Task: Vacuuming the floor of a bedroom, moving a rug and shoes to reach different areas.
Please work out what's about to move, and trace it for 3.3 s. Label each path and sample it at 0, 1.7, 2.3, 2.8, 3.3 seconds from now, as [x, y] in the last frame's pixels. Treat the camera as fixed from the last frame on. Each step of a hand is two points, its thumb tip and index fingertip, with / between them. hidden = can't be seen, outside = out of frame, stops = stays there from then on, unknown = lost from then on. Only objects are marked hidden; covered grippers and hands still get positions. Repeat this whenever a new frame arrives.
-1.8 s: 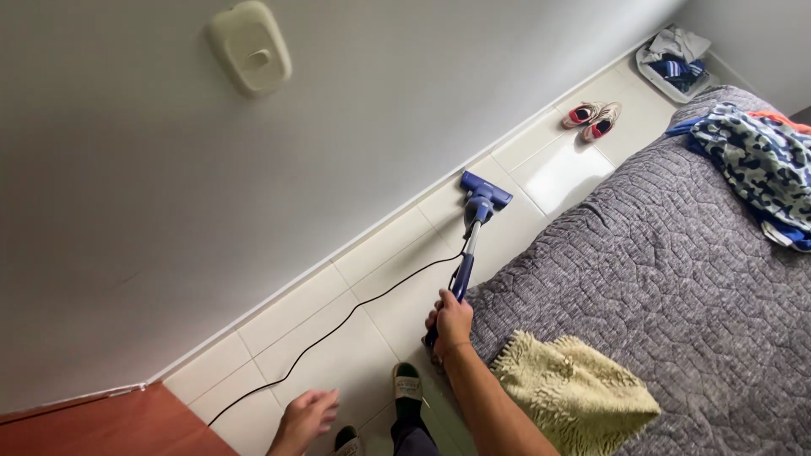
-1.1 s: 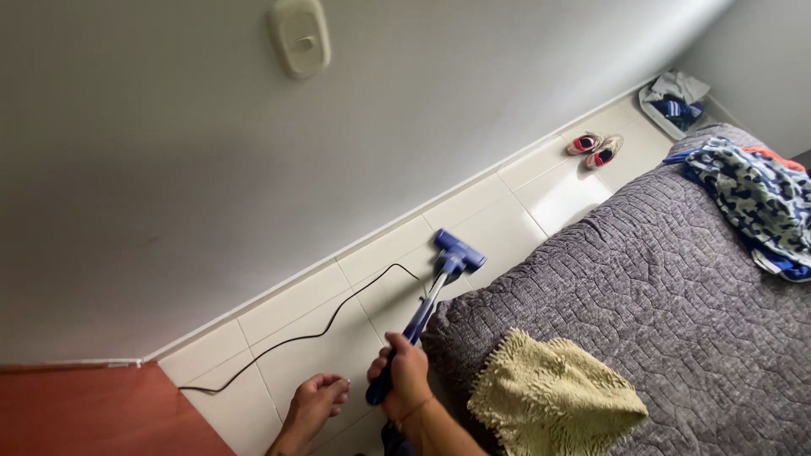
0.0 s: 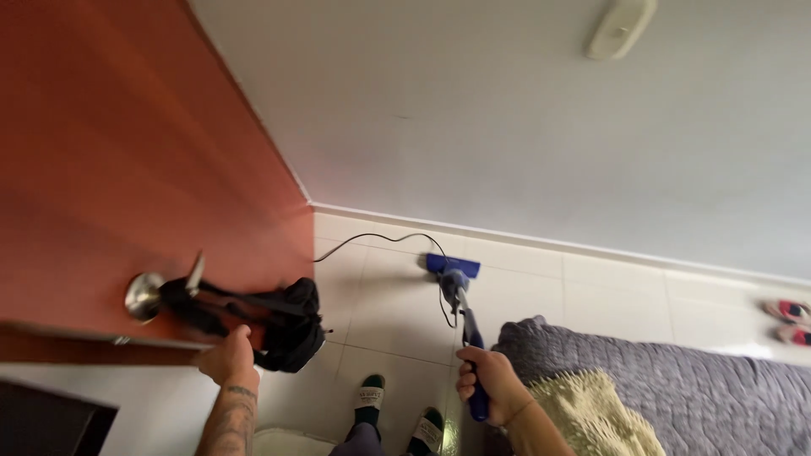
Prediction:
blue stick vacuum cleaner: [459, 294] [631, 319] [750, 273] [794, 237] outside
reddish wooden door: [139, 190] [376, 156] [422, 154] hidden hidden
left hand: [239, 327]/[216, 352] [458, 240]/[428, 273] [466, 167]/[442, 197] [583, 197]/[559, 204] [740, 197]/[717, 198]
right hand: [462, 353]/[465, 358] [580, 333]/[579, 336] [681, 283]/[677, 285] [728, 251]/[717, 254] [804, 226]/[794, 228]

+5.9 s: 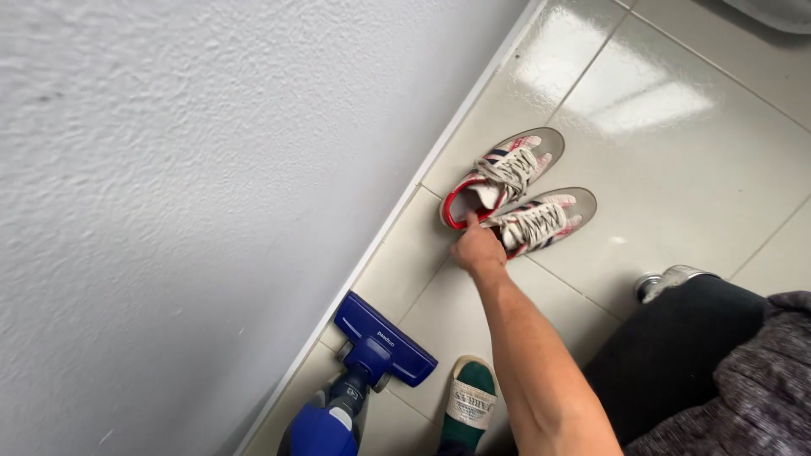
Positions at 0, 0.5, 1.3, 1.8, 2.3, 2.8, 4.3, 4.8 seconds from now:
blue stick vacuum cleaner: hidden hidden hidden hidden outside outside [568, 312] outside
pair of white and red sneakers: [522, 200] [476, 336] outside outside stops
right hand: [459, 243]/[470, 217] [457, 361]/[472, 384] unknown

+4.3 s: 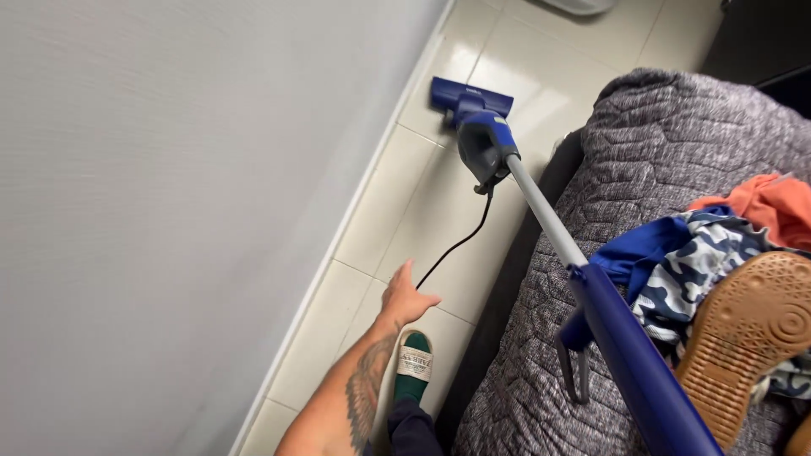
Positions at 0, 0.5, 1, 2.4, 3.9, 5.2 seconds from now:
blue stick vacuum cleaner: [504, 155] [585, 15] outside outside outside outside
black power cord: [454, 248] [447, 266] [432, 306] [443, 8] outside outside
right hand: [561, 286]/[557, 293] [524, 240]/[522, 251] [483, 188]/[480, 219] outside outside outside

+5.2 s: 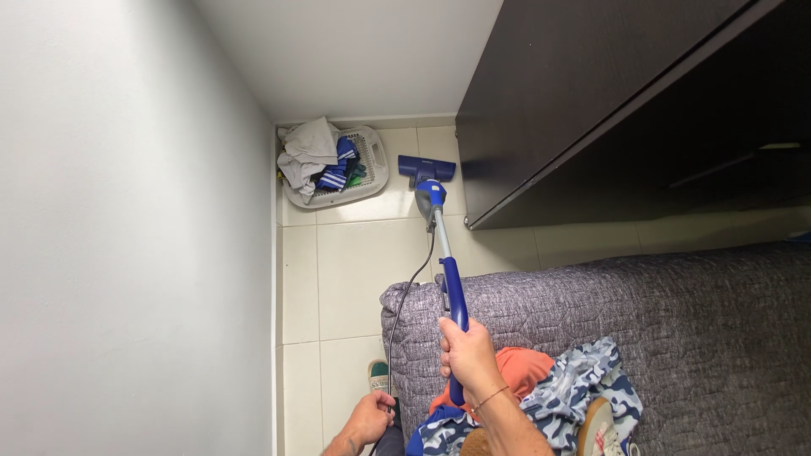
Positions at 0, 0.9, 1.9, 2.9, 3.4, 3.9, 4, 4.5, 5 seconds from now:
blue stick vacuum cleaner: [437, 213] [409, 401] [375, 323] [337, 379] outside outside outside outside outside
black power cord: [402, 304] [350, 449] [335, 387] [325, 419] outside outside outside outside outside
left hand: [385, 419]/[395, 406] outside outside outside outside outside outside outside outside
right hand: [442, 321]/[445, 329] [403, 448]/outside [405, 407]/[408, 408] outside outside outside outside outside outside

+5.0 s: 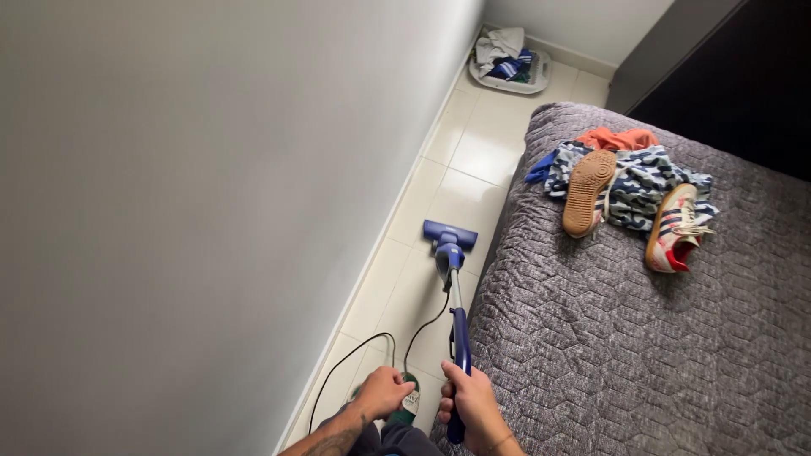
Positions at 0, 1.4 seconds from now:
blue stick vacuum cleaner: [452, 271] [411, 417]
black power cord: [408, 345] outside
left hand: [408, 388]/[402, 395] outside
right hand: [447, 363]/[449, 376] outside

